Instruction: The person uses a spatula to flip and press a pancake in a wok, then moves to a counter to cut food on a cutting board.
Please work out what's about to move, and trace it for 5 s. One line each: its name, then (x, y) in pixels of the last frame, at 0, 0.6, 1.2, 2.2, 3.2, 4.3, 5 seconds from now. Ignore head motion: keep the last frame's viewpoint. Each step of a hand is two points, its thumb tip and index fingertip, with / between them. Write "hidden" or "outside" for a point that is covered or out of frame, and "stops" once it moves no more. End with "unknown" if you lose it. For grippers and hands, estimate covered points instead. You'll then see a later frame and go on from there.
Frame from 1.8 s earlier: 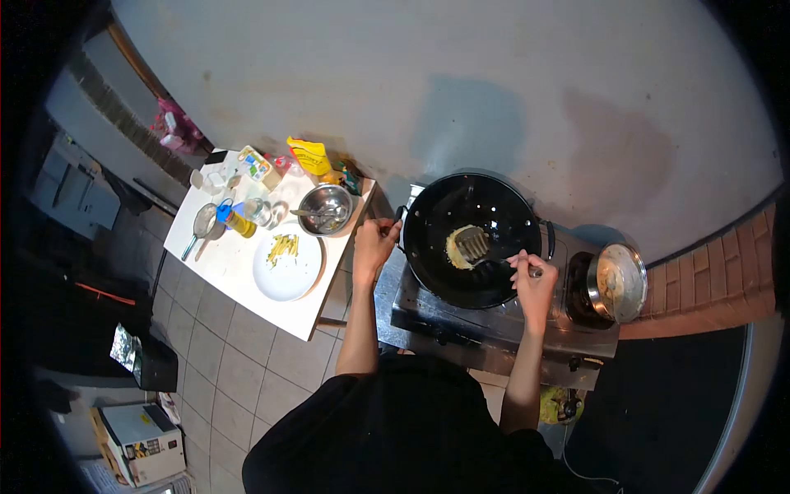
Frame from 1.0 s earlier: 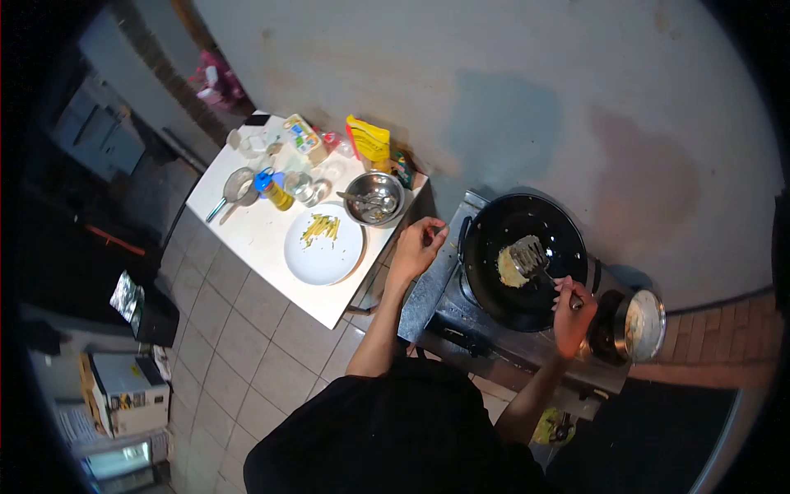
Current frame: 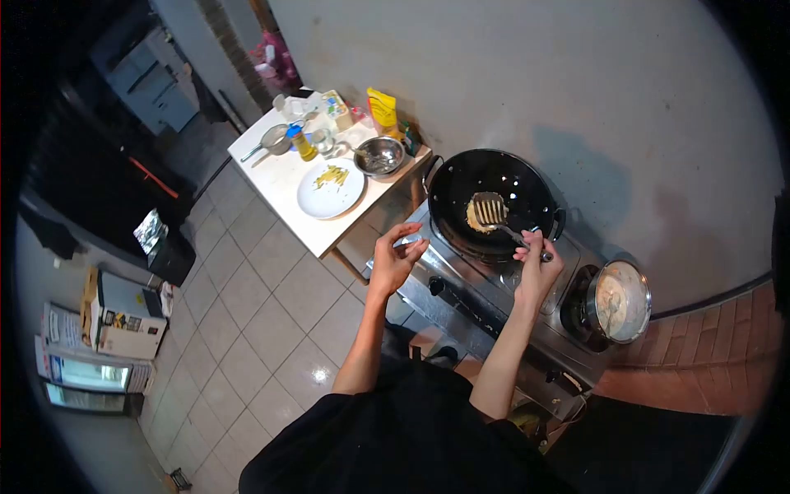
metal slotted spatula: (506, 227) (517, 233) (493, 203) (484, 212) (506, 203) (492, 216) (495, 218)
left hand: (426, 238)/(419, 222) (420, 246)/(422, 248) (399, 198)/(402, 193) (435, 171)/(433, 160) (431, 174)/(428, 173) (432, 163)/(431, 173) (435, 162)/(428, 175)
right hand: (538, 226)/(526, 233) (546, 231)/(535, 232) (529, 203)/(516, 208) (513, 217)/(498, 222) (536, 193)/(525, 210) (518, 219)/(506, 230) (520, 218)/(513, 228)

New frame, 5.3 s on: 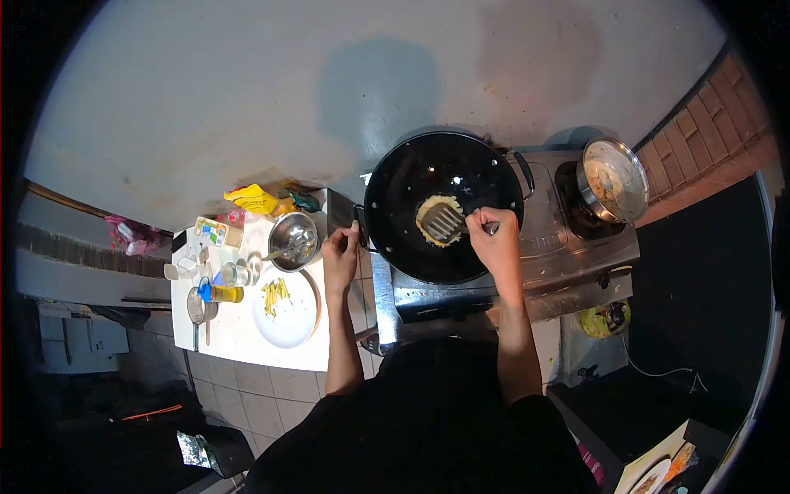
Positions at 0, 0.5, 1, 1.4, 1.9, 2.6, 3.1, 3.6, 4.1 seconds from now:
metal slotted spatula: (460, 226) (451, 219) (459, 218) (471, 221) (469, 214) (465, 216) (425, 312) (452, 254) (500, 221)
left hand: (357, 223)/(360, 238) (360, 226)/(364, 235) (362, 230)/(364, 235) (362, 233)/(357, 231) (360, 270)/(341, 260) (360, 320)/(363, 314) (360, 373)/(379, 369) (353, 345)/(367, 337) (365, 283)/(356, 272)
right hand: (472, 212)/(478, 224) (450, 218)/(461, 221) (491, 175)/(489, 181) (497, 197)/(497, 197) (502, 167)/(494, 168) (492, 200)/(488, 196) (467, 320)/(462, 318) (507, 245)/(499, 247) (540, 195)/(536, 201)

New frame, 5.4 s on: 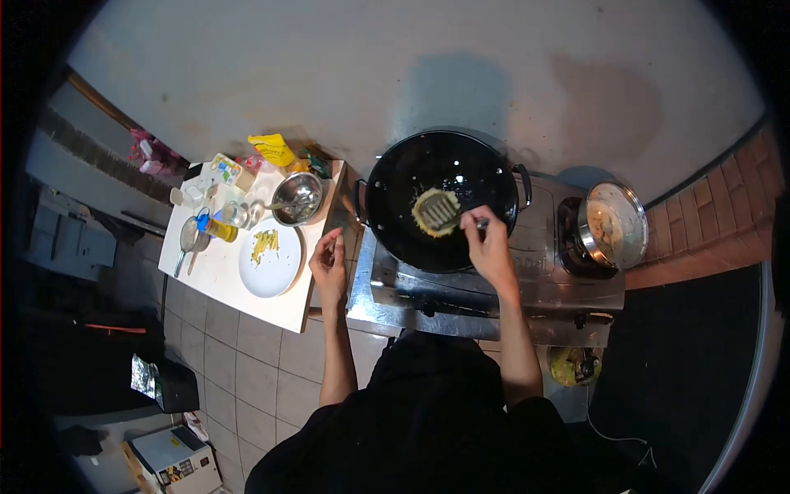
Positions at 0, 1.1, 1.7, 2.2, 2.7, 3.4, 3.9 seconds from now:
metal slotted spatula: (454, 216) (451, 211) (477, 218) (469, 211) (450, 217) (462, 229) (457, 227)
small golden pancake: (436, 212) (431, 209) (457, 218) (450, 208) (434, 212) (446, 221) (443, 219)
left hand: (341, 235)/(340, 226) (354, 192)/(360, 194) (363, 214)/(359, 206) (367, 219)/(360, 214) (364, 217)/(363, 220) (362, 218)/(370, 218) (361, 219)/(368, 216)
right hand: (465, 213)/(466, 217) (462, 210)/(464, 213) (492, 212)/(492, 217) (485, 201)/(485, 211) (482, 198)/(483, 214) (487, 217)/(490, 232) (483, 212)/(485, 227)

